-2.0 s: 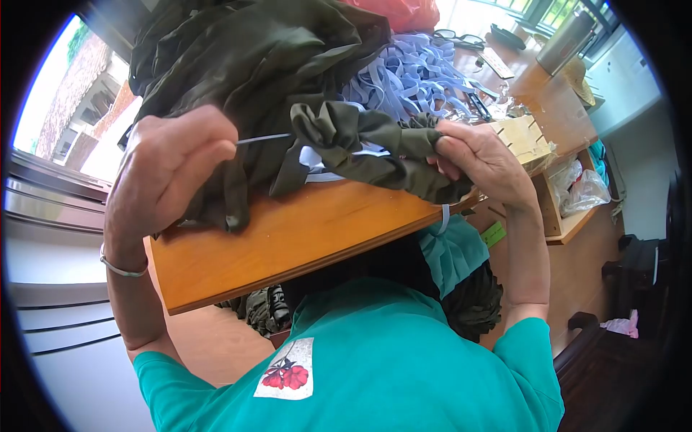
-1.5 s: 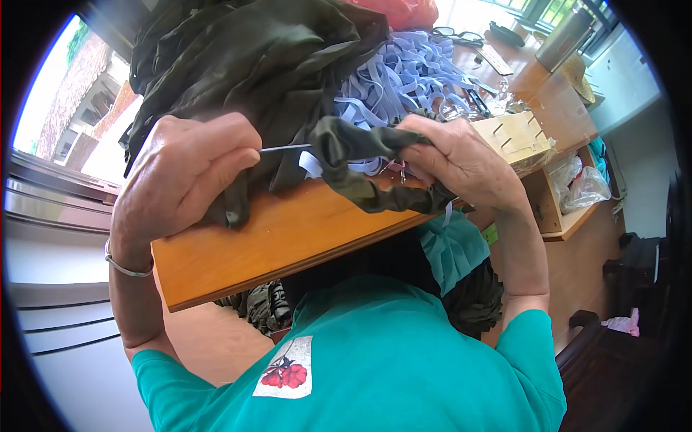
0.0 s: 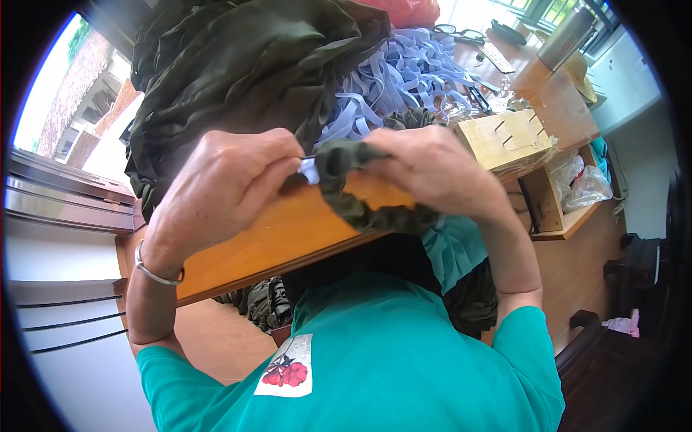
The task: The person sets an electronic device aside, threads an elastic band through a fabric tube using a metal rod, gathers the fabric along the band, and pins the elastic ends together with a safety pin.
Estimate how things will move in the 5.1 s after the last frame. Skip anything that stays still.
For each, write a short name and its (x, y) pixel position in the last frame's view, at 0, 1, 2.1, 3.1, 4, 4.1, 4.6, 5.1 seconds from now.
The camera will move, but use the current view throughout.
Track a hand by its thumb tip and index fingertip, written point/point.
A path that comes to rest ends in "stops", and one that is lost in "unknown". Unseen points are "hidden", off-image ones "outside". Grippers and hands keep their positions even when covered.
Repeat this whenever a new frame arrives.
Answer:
olive green fabric scrunchie: (362, 184) (391, 189) (397, 61) (407, 113) (378, 119) (371, 119) (361, 114) (322, 126)
thin metal threading rod: (303, 159) hidden hidden hidden hidden hidden (191, 182) (191, 182)
light blue elastic band: (309, 171) (339, 183) (279, 41) (243, 84) (316, 158) (324, 149) (316, 139) (283, 204)
left hand: (283, 159)/(284, 162) (276, 194)/(300, 177) (229, 41)/(219, 44) (88, 103)/(92, 96) (315, 139)/(330, 133) (317, 130)/(330, 134) (323, 132)/(334, 118) (285, 139)/(309, 153)
right hand: (377, 161)/(378, 151) (396, 173)/(375, 160) (391, 57)/(364, 39) (400, 119)/(382, 92) (381, 133)/(342, 88) (384, 131)/(337, 80) (368, 120)/(304, 67) (341, 130)/(311, 74)

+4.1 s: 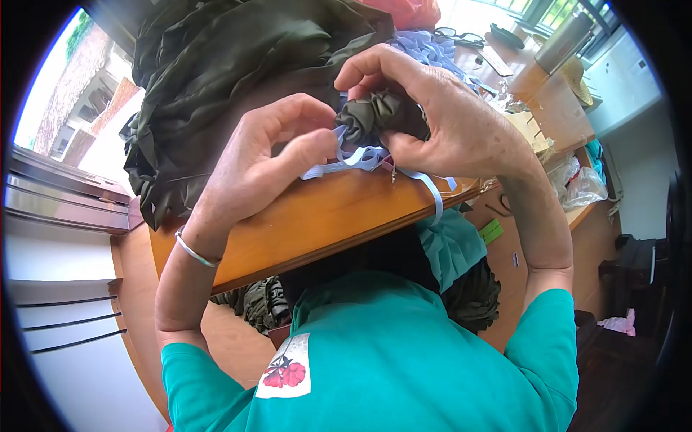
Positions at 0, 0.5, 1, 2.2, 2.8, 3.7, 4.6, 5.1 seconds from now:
olive green fabric scrunchie: (381, 117) (372, 112) (333, 122) (340, 82) (356, 77) (359, 117) (430, 123) (432, 105)
light blue elastic band: (333, 146) (327, 135) (290, 200) (293, 202) (283, 200) (280, 127) (352, 120) (244, 153)
left hand: (328, 127)/(339, 131) (336, 127)/(342, 115) (295, 135)/(317, 149) (320, 141)/(335, 112) (323, 143)/(335, 124) (282, 132)/(289, 103) (281, 135)/(282, 125) (240, 301)/(253, 280)
right hand: (393, 129)/(349, 78) (378, 118)/(318, 64) (350, 127)/(322, 71) (359, 87)/(349, 65) (409, 65)/(387, 37) (411, 100)/(393, 85) (439, 119)/(437, 99) (443, 100)/(410, 63)

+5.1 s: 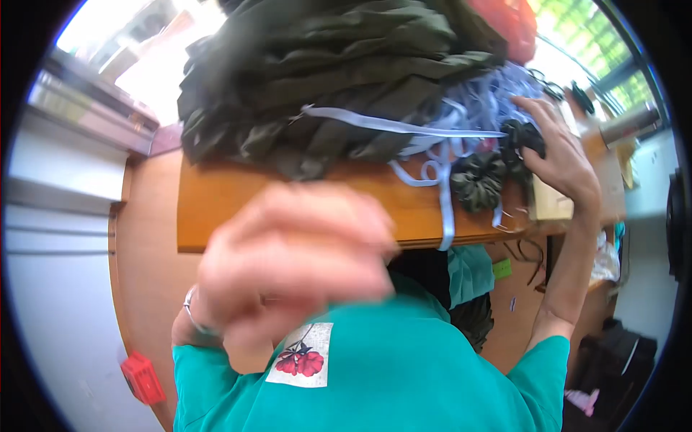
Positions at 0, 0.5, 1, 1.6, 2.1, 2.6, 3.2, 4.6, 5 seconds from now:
thin metal threading rod: (265, 127) (223, 164) (217, 140) outside (322, 109) (283, 246) (269, 222) (287, 210) (285, 214)
light blue elastic band: (400, 126) (424, 140) (444, 153) (479, 132) (392, 155) (408, 164) (386, 173) hidden (385, 162)
olive green fabric tube: hidden hidden hidden (232, 145) (265, 211) (266, 211) (247, 210) (257, 217) (259, 218)
left hand: (332, 292)/(362, 273) outside (188, 81)/(186, 71) (55, 161)/(63, 132) (162, 181)/(153, 153) (229, 185)/(229, 176) (223, 217)/(222, 228) (239, 222)/(240, 234) (236, 225)/(237, 235)
right hand: (533, 144)/(518, 99) (302, 142)/(300, 124) (306, 135)/(310, 122) (493, 84)/(476, 89) (422, 120)/(416, 125) (372, 209)/(369, 202) (365, 190)/(364, 184) (389, 186)/(386, 175) (383, 189)/(382, 181)

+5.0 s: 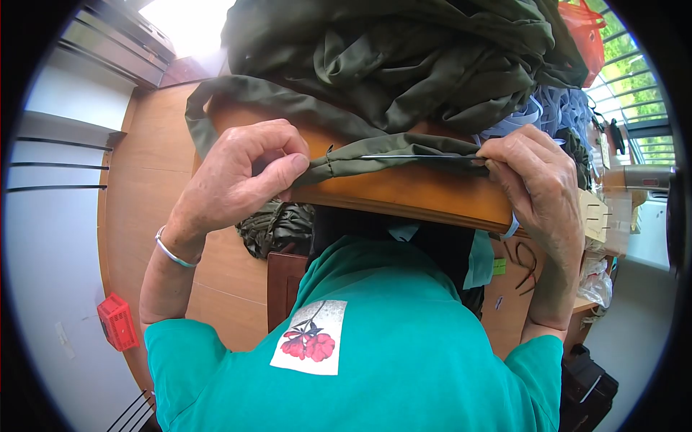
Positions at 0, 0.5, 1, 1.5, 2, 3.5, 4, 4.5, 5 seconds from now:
thin metal threading rod: (419, 157) (408, 173) hidden hidden hidden hidden hidden hidden hidden
light blue elastic band: (554, 143) (552, 147) (539, 159) (542, 162) (549, 164) (558, 163) (560, 159) (555, 162) (581, 163)
olive green fabric tube: (330, 157) (334, 169) (361, 180) (366, 166) (374, 162) (406, 155) (396, 145) (413, 156) (450, 147)
left hand: (298, 160)/(293, 173) (303, 172)/(296, 174) (356, 190)/(346, 184) (336, 177)/(333, 165) (340, 169)/(338, 164) (344, 147)/(342, 144) (314, 140)/(311, 132) (385, 150)/(376, 149) (443, 142)/(420, 168)
right hand: (489, 161)/(491, 153) (469, 168)/(467, 159) (419, 182)/(417, 170) (408, 174)/(408, 161) (429, 168)/(432, 155) (466, 141)/(454, 124) (477, 143)/(475, 112) (410, 187)/(451, 133) (473, 144)/(502, 120)

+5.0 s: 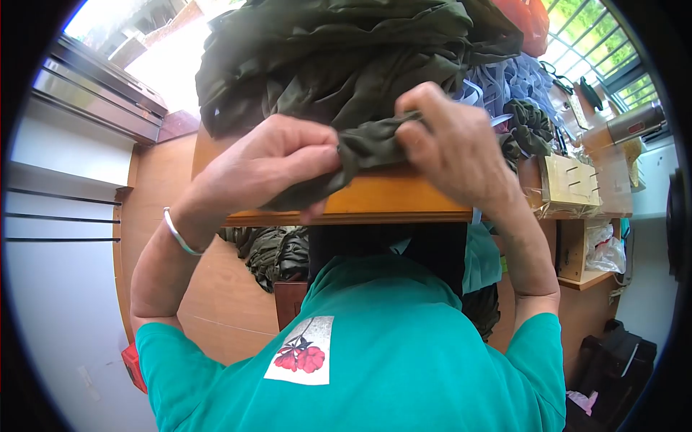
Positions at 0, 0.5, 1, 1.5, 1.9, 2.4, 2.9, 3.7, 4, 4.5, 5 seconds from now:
light blue elastic band: (497, 121) (494, 119) (490, 118) (486, 116) (492, 129) (518, 151) (506, 129) (486, 98) (503, 124) (492, 125) (475, 109)
olive green fabric tube: (357, 151) (378, 129) (430, 84) (467, 104) (481, 117) (511, 140) (490, 135) (485, 143) (513, 105) (480, 166) (443, 84)
left hand: (342, 149)/(339, 176) (396, 101)/(391, 144) (443, 38)/(431, 70) (446, 82)/(429, 124) (464, 98)/(452, 127) (508, 124)/(487, 156) (464, 115)/(438, 140) (489, 111)/(468, 124) (468, 25)/(504, 79) (475, 121)/(461, 131) (442, 37)/(437, 17)
right hand: (378, 143)/(403, 113) (397, 112)/(419, 66) (453, 70)/outside (471, 98)/(479, 60) (496, 115)/(501, 88) (514, 153)/(520, 117) (516, 131)/(522, 112) (506, 133)/(501, 108) (527, 117)/(516, 79) (495, 165)/(485, 141) (433, 95)/(435, 49)

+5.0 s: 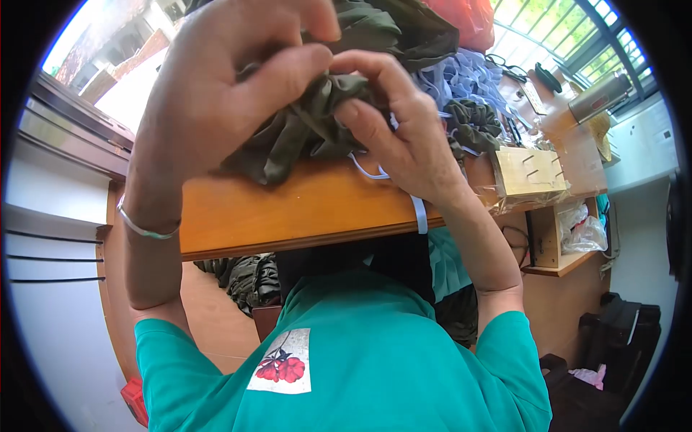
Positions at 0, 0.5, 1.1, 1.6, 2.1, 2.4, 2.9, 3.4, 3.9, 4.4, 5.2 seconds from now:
light blue elastic band: (395, 121) (407, 118) (382, 117) (360, 118) (346, 113) (405, 88) (407, 91) (422, 95) (415, 90) (425, 91) (426, 92)
olive green fabric tube: (341, 108) (320, 141) (365, 141) (343, 129) (341, 102) (330, 114) (342, 139) (371, 141) (379, 119) (376, 100) (385, 116)
left hand: (322, 65)/(319, 44) (303, 98)/(308, 87) (348, 92)/(364, 120) (298, 76)/(310, 107) (292, 70)/(317, 70) (308, 88)/(311, 84) (316, 114)/(314, 111) (333, 128)/(337, 124) (324, 116)/(332, 114) (304, 89)/(305, 85) (313, 104)/(319, 98)
right hand: (338, 120)/(337, 72) (326, 170)/(328, 117) (383, 114)/(378, 84) (383, 120)/(387, 93) (347, 102)/(346, 88) (344, 118)/(349, 104) (358, 146)/(363, 107) (394, 134)/(389, 114) (430, 130)/(421, 91) (438, 123)/(448, 123) (429, 136)/(443, 115)

